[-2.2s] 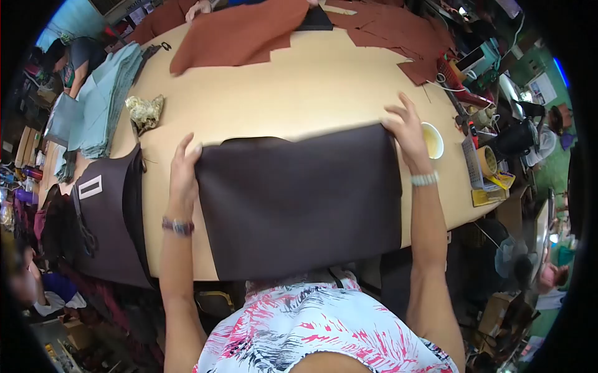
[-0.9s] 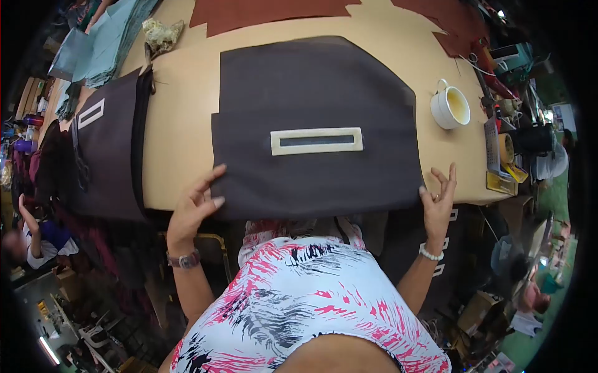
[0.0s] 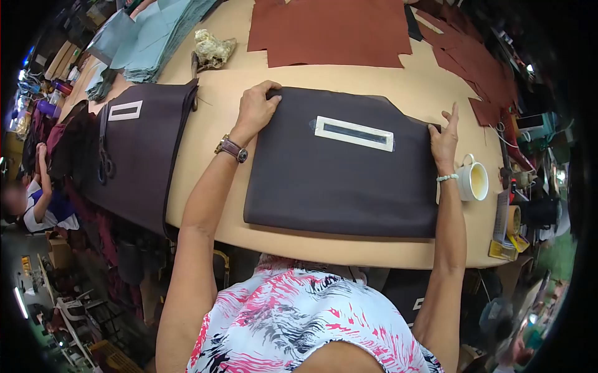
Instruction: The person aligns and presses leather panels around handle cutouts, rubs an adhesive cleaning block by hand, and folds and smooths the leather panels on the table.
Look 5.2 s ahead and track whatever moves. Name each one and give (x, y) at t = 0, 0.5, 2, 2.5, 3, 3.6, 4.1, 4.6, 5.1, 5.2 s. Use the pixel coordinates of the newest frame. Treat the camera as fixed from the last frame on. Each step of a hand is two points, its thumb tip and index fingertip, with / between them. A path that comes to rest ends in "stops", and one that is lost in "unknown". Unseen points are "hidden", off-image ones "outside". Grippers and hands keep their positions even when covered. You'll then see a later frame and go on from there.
dark brown leather panel with handle cutout: (344, 166) (346, 165) (352, 184) (353, 176) (356, 172) (410, 185) (419, 337) (418, 326) (429, 297) (428, 306)
left hand: (279, 96)/(277, 86) (277, 95)/(267, 76) (262, 249)/(255, 220) (278, 182)/(258, 174) (279, 138)/(273, 110) (289, 107)/(305, 78) (406, 317)/(428, 311) (402, 301)/(422, 292) (411, 276)/(420, 258) (410, 281)/(412, 262)
right hand: (432, 124)/(457, 102) (433, 119)/(456, 98) (416, 248)/(443, 235) (424, 175)/(460, 164) (438, 126)/(462, 118) (494, 153)/(518, 137) (446, 338)/(462, 336) (462, 313)/(466, 312) (476, 275)/(482, 273) (473, 275)/(483, 283)

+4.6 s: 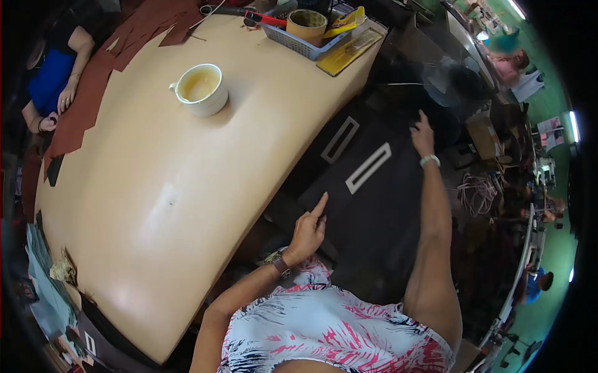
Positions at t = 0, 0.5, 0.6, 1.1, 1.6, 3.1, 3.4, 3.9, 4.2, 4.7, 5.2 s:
dark brown leather panel with handle cutout: (374, 210) (335, 153) (210, 279) stops
dark brown leather panel with handle cutout: (110, 352) (110, 352) (110, 352) (110, 352) (110, 352) (120, 335) (152, 275) (174, 246) (194, 243) stops
large dark scissors: (116, 372) (116, 372) (116, 372) (116, 372) (116, 372) (105, 371) (101, 365) outside stops
left hand: (323, 220)/(325, 191) (307, 190)/(294, 169) (308, 197)/(292, 180) (209, 271)/(205, 232) (109, 338)/(96, 344) (112, 372)/(106, 372) (102, 360)/(94, 363) (143, 265)/(118, 248) (170, 283)/(150, 272) (164, 265)/(133, 235) (162, 263)/(132, 234)
right hand: (412, 128)/(415, 121) (375, 91)/(380, 82) (374, 94)/(391, 85) (249, 118)/(247, 97) (144, 350)/(117, 339) (98, 291)/(72, 258) (163, 217)/(151, 166) (195, 162)/(197, 120) (208, 147)/(198, 107) (182, 113)/(203, 80) (229, 84)/(212, 84)

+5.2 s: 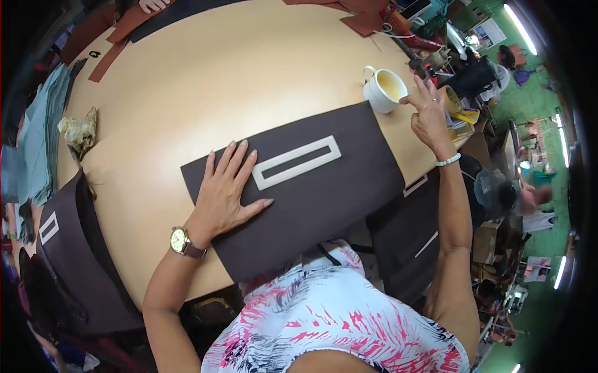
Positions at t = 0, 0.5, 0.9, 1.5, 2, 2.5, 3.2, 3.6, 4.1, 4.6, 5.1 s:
dark brown leather panel with handle cutout: (301, 194) (301, 194) (301, 194) (301, 194) (301, 194) (301, 194) (301, 194) (300, 192) (259, 174) (155, 13) (240, 144)
right hand: (420, 110)/(407, 98) (356, 172)/(330, 148) (345, 167)/(337, 139) (347, 160)/(332, 132) (327, 173)/(312, 144) (280, 194)/(261, 163) (369, 170)/(369, 139) (394, 171)/(414, 147) (346, 50)/(355, 23) unknown

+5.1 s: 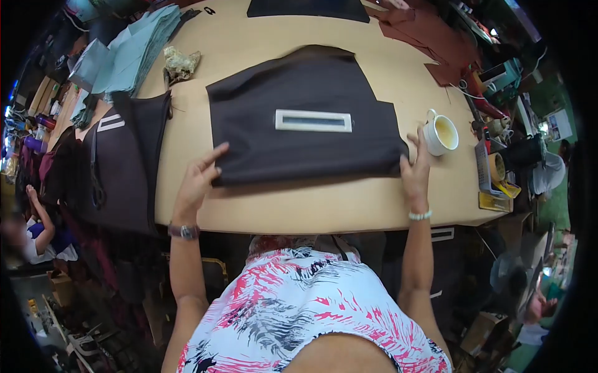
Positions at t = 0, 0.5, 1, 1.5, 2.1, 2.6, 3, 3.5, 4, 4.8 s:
dark brown leather panel with handle cutout: (308, 131) (305, 142) (297, 118) (289, 114) (281, 117) (313, 165) (323, 171) (321, 168) (321, 160) (318, 158)
left hand: (221, 170)/(225, 146) (235, 115)/(237, 102) (226, 89)/(235, 69) (219, 98)/(227, 83) (205, 101)/(203, 92) (238, 121)/(237, 110) (255, 117)/(259, 108) (251, 119)/(253, 110) (245, 113)/(246, 104) (240, 113)/(240, 108)
right hand: (406, 155)/(423, 126) (385, 98)/(409, 70) (366, 68)/(383, 45) (347, 51)/(354, 24) (324, 54)/(340, 27) (391, 121)/(409, 98) (413, 132)/(434, 115) (398, 127)/(425, 109) (388, 105)/(411, 84) (384, 98)/(408, 81)

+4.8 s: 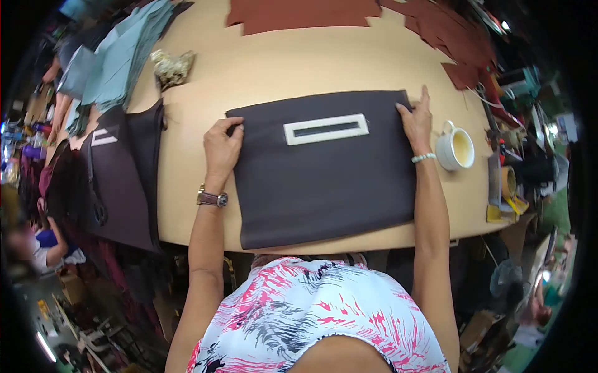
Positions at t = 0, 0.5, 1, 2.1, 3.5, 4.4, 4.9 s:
dark brown leather panel with handle cutout: (325, 168) (322, 168) (323, 169) (333, 185) (329, 181) (432, 222) (398, 356)
left hand: (239, 126)/(239, 119) (236, 124)/(236, 118) (236, 122)/(234, 116) (331, 256)/(328, 218) (251, 185)/(242, 184) (369, 208)/(388, 180) (417, 322)/(428, 328)
right hand: (399, 104)/(426, 86) (402, 104)/(425, 87) (402, 104)/(425, 87) (384, 239)/(406, 216) (398, 154)/(425, 131) (489, 218)/(514, 203) (451, 351)/(464, 346)

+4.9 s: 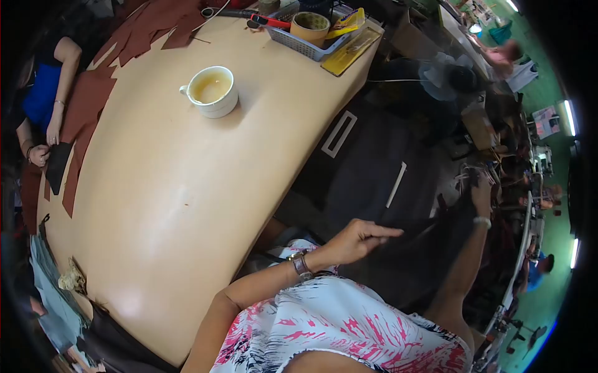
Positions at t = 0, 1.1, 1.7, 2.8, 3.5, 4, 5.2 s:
dark brown leather panel with handle cutout: (425, 256) (385, 196) (374, 193) hidden hidden hidden hidden
dark brown leather panel with handle cutout: (117, 350) (117, 350) (117, 350) (127, 371) outside outside (141, 323)
left hand: (379, 239)/(398, 231) (335, 201)/(338, 191) (342, 217)/(339, 210) (125, 354)/(129, 354) (122, 360)/(131, 360) (131, 366)/(123, 361) (120, 368)/(114, 372)
right hand: (474, 185)/(479, 167) (367, 169)/(382, 147) (381, 130)/(405, 117) (155, 257)/(130, 232) (125, 360)/(101, 366) (108, 355)/(85, 337) (115, 273)/(102, 237)

